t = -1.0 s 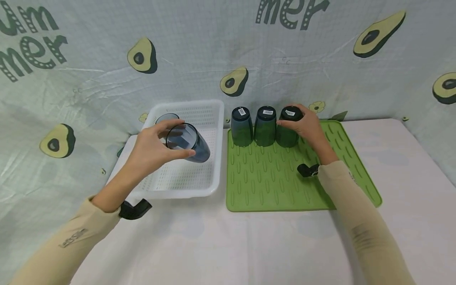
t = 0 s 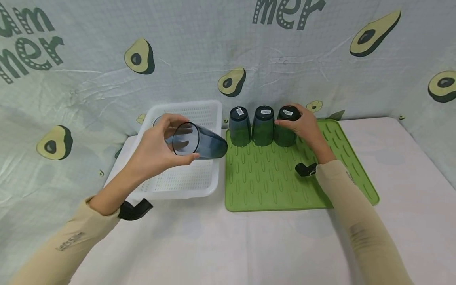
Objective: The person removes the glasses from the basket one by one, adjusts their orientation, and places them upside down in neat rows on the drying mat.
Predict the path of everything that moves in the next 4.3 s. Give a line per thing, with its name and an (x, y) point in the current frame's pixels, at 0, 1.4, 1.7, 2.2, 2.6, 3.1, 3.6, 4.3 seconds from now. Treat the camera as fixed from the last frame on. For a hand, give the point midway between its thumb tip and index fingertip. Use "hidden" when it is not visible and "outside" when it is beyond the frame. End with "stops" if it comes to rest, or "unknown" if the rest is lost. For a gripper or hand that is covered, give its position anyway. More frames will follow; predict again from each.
blue translucent glass: (199, 141) (207, 139) (215, 140) (224, 141) (227, 140) (230, 139) (233, 136) (235, 137)
left hand: (190, 140) (198, 141) (203, 140) (205, 143) (207, 143) (208, 141) (207, 138) (206, 134)
right hand: (277, 114) (276, 114) (280, 110) (275, 112) (264, 131) (254, 135) (253, 133) (257, 130)

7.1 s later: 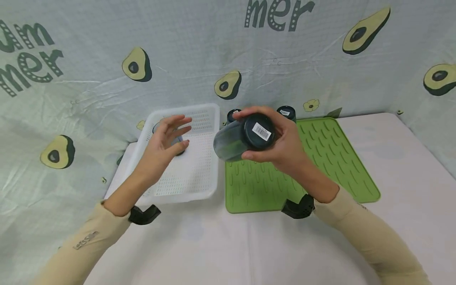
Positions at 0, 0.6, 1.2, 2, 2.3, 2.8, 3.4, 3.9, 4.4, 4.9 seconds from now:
blue translucent glass: (244, 137) (258, 145) (278, 145) (292, 145) (297, 145) (305, 145) (315, 143) (320, 138) (319, 136) (322, 132)
left hand: (185, 129) (174, 136) (162, 130) (160, 122) (163, 117) (165, 123) (167, 126) stops
right hand: (240, 135) (251, 140) (268, 139) (284, 141) (289, 141) (298, 140) (308, 136) (314, 131) (313, 128) (315, 122)

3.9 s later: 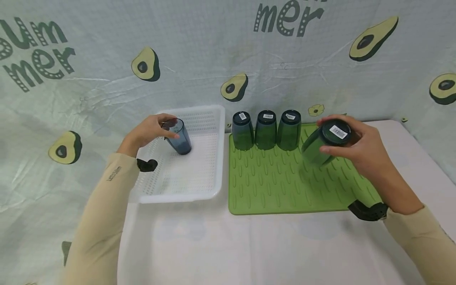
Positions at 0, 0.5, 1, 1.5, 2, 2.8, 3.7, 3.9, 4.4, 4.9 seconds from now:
blue translucent glass: (326, 142) (325, 140) (328, 137) (327, 133) (324, 130) (323, 132) (316, 129) stops
right hand: (320, 136) (319, 133) (321, 126) (320, 123) (316, 121) (315, 119) (307, 117) stops

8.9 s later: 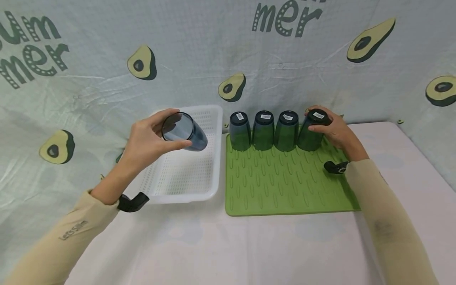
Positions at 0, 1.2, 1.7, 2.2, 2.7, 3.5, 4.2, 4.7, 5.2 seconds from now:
blue translucent glass: (185, 132) (194, 130) (195, 130) (198, 131) (202, 132) (207, 132) (212, 133) (224, 136) (226, 137)
left hand: (182, 128) (190, 127) (192, 127) (194, 127) (198, 128) (203, 128) (208, 130) (218, 132) (219, 131)
right hand: (305, 120) (310, 112) (304, 120) (296, 125) (288, 129) (278, 134) (256, 143) (239, 144) (237, 145)

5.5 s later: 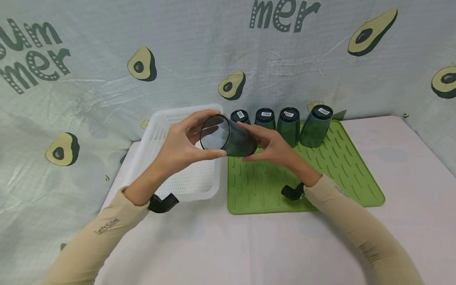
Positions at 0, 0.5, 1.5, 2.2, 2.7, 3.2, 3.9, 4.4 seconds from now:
blue translucent glass: (228, 136) (242, 146) (244, 149) (252, 149) (260, 142) (255, 143) (254, 153) (252, 159)
left hand: (218, 134) (216, 149) (228, 156) (231, 156) (216, 158) (208, 161) (199, 160) (195, 160)
right hand: (239, 143) (248, 148) (248, 144) (252, 141) (253, 133) (246, 135) (247, 140) (244, 147)

